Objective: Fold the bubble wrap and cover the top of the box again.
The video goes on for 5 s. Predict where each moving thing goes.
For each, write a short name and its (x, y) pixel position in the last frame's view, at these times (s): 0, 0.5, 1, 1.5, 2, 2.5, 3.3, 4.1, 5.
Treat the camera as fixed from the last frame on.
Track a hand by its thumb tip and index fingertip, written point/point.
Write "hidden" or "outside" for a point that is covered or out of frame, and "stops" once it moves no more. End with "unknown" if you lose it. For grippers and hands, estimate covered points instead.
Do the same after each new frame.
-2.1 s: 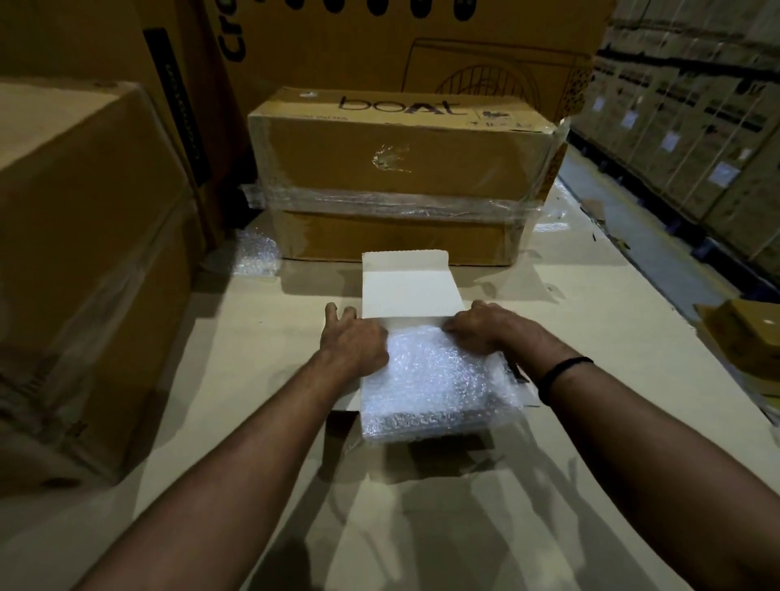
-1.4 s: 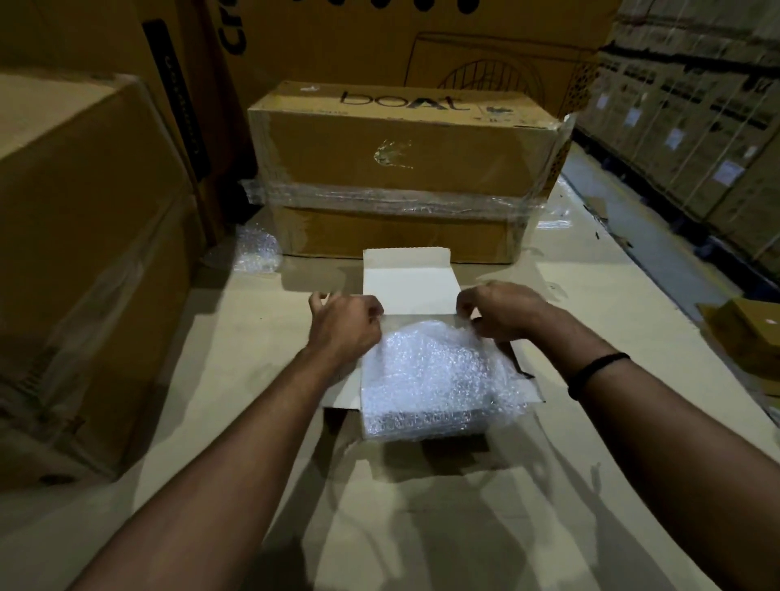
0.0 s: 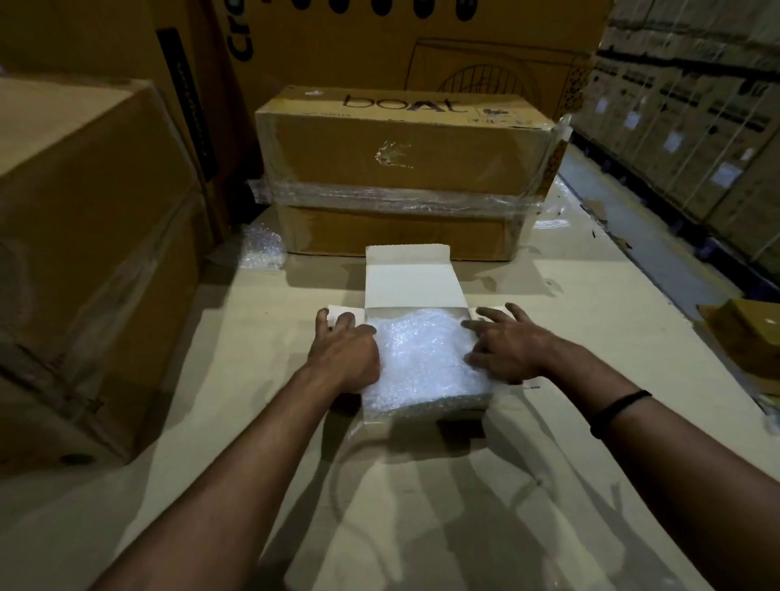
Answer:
bubble wrap sheet: (424, 362) (424, 355) (422, 350) (422, 349) (432, 344) (429, 348) stops
left hand: (381, 358)/(375, 354) (403, 384)/(398, 363) (380, 384)/(405, 382) (390, 383)/(377, 399) (430, 382)/(414, 375) (397, 381)/(381, 370) (383, 352)/(392, 351) (388, 366)/(395, 383) (390, 388)/(397, 312)
right hand: (463, 356)/(469, 360) (472, 369)/(465, 354) (478, 379)/(458, 382) (486, 376)/(464, 383) (483, 382)/(482, 373) (470, 386)/(471, 326) (490, 364)/(467, 363) (488, 368)/(457, 377) (478, 355)/(462, 338)

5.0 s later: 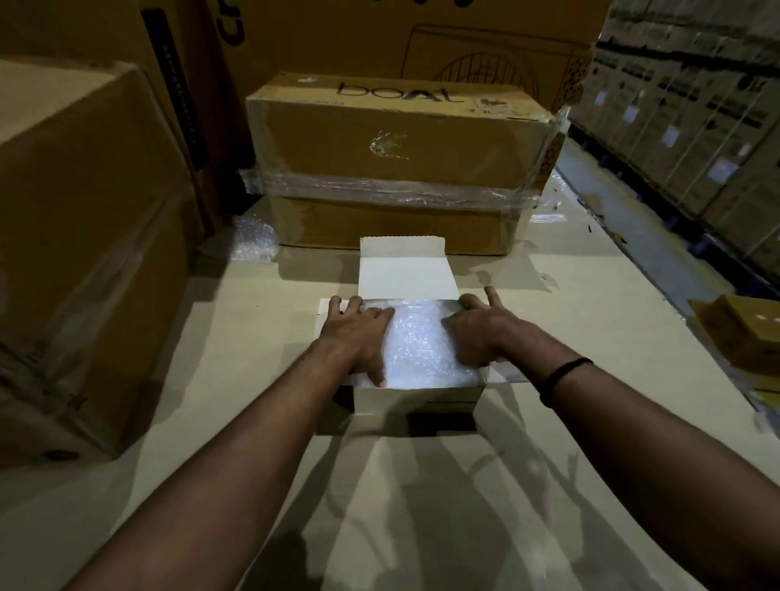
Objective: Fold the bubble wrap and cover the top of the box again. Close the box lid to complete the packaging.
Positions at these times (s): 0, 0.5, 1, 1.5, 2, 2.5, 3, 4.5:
left hand: (382, 383)/(390, 306) (390, 361)/(381, 364) (407, 390)/(389, 401) (407, 394)/(388, 398) (388, 379)/(398, 325) (393, 382)/(403, 326) (377, 370)/(371, 342) (398, 337)/(382, 299)
right hand: (471, 350)/(455, 333) (438, 323)/(413, 303) (405, 318)/(383, 310) (392, 311)/(365, 307) (437, 385)/(416, 337) (432, 381)/(415, 330) (452, 376)/(451, 341) (425, 348)/(426, 301)

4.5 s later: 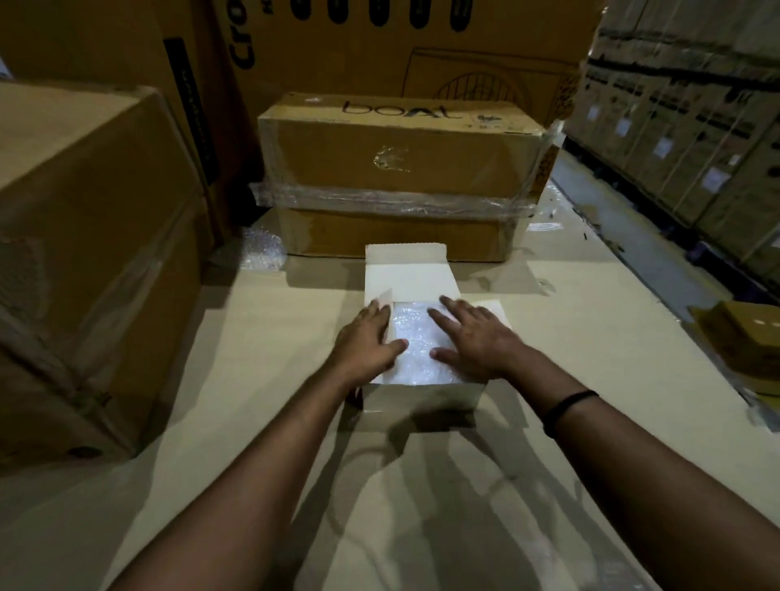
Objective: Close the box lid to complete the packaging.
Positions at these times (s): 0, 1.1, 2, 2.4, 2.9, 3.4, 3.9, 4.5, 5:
small white cardboard box: (420, 357) (424, 353) (416, 354) (419, 353) (420, 350) (419, 356) (408, 372) (408, 360) (410, 356)
left hand: (404, 337)/(388, 303) (418, 343)/(407, 309) (399, 339)/(392, 312) (399, 342)/(391, 314) (397, 341)/(392, 314) (374, 269)/(346, 241) (364, 370)/(364, 338) (358, 361)/(362, 337) (364, 383)/(365, 341)
right hand: (430, 348)/(430, 304) (493, 341)/(501, 348) (426, 354)/(436, 325) (437, 325)/(431, 311) (443, 205)/(455, 209) (468, 275)/(468, 247) (454, 375)/(454, 346) (452, 371)/(456, 345) (426, 385)/(427, 347)

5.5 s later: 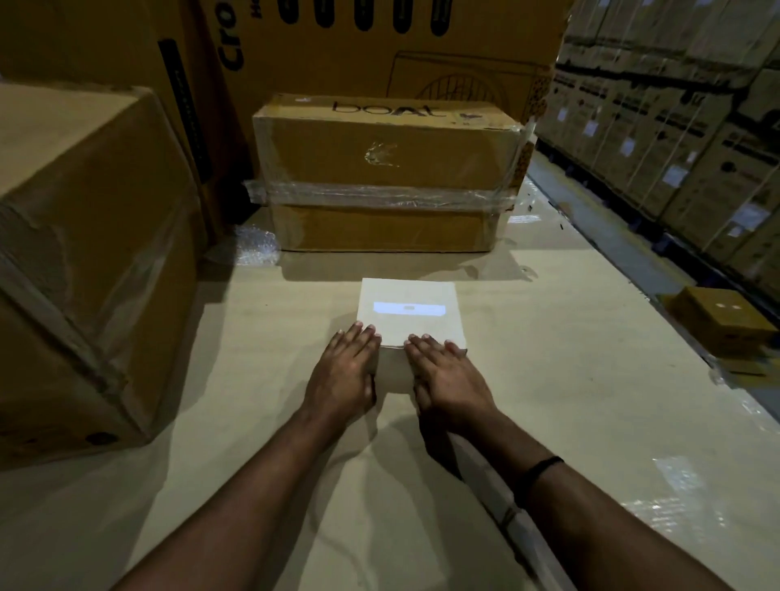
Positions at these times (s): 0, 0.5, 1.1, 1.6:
small white cardboard box: (409, 333) (410, 330) (392, 303) (393, 300)
left hand: (363, 373)/(375, 339) (375, 347)/(364, 321) (356, 321)/(354, 301) (363, 338)/(361, 318)
right hand: (420, 380)/(412, 343) (435, 359)/(450, 318) (419, 318)/(420, 296) (405, 339)/(406, 306)

